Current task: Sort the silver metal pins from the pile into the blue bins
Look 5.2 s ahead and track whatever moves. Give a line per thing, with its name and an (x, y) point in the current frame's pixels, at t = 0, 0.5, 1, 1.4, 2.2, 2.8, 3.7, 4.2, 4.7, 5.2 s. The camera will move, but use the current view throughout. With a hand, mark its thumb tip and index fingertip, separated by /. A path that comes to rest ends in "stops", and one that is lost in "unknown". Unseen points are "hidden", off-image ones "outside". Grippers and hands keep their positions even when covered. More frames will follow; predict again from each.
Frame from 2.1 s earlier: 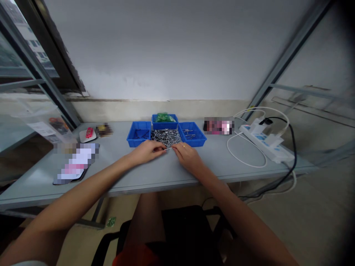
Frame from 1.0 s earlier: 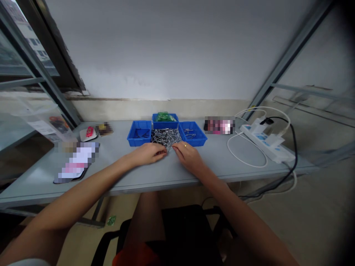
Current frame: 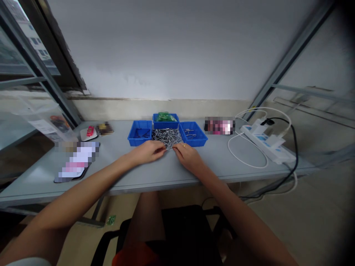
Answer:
silver metal pin: (170, 148) (168, 148) (179, 142) hidden hidden hidden hidden hidden hidden hidden
left hand: (164, 152)/(164, 154) (164, 150)/(161, 153) (163, 150)/(165, 146) (163, 154)/(164, 152) (163, 155)/(164, 153) (163, 153)/(164, 152) (166, 156)/(166, 157) (164, 151)/(165, 151) (166, 151)/(168, 150) (166, 153)/(169, 152)
right hand: (175, 149)/(172, 149) (174, 152)/(168, 150) (184, 143)/(180, 140) (175, 151)/(171, 148) (175, 153)/(173, 154) (179, 152)/(172, 150) (176, 156)/(168, 157) (174, 152)/(171, 152) (174, 152)/(172, 153) (171, 157)/(171, 157)

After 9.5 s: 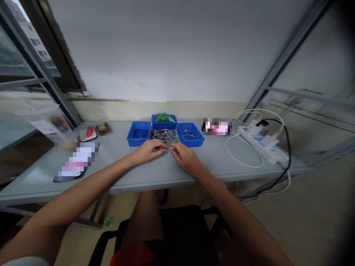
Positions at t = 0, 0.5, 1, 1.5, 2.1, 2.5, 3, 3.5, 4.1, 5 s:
right hand: (172, 151)/(169, 146) (171, 153)/(170, 154) (172, 153)/(170, 154) (171, 152)/(171, 154) (174, 150)/(173, 151) (176, 147)/(175, 149) (173, 150)/(171, 149) (173, 150)/(171, 149) (176, 148)/(174, 148) (173, 151)/(173, 152)

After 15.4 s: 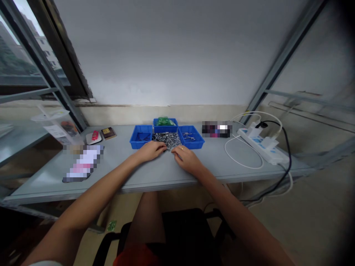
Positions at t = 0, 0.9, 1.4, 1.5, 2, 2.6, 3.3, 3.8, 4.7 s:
left hand: (166, 149)/(167, 150) (165, 151)/(166, 152) (169, 153)/(166, 152) (171, 152)/(167, 152) (168, 151)/(166, 152) (171, 151)/(171, 151) (171, 155)/(172, 157) (174, 156)/(174, 156) (170, 151)/(170, 150)
right hand: (176, 154)/(171, 154) (184, 145)/(184, 141) (179, 166)/(177, 163) (178, 162)/(174, 160) (178, 158)/(175, 158) (179, 153)/(177, 154) (179, 154)/(176, 154) (178, 154)/(176, 154) (179, 153)/(175, 149)

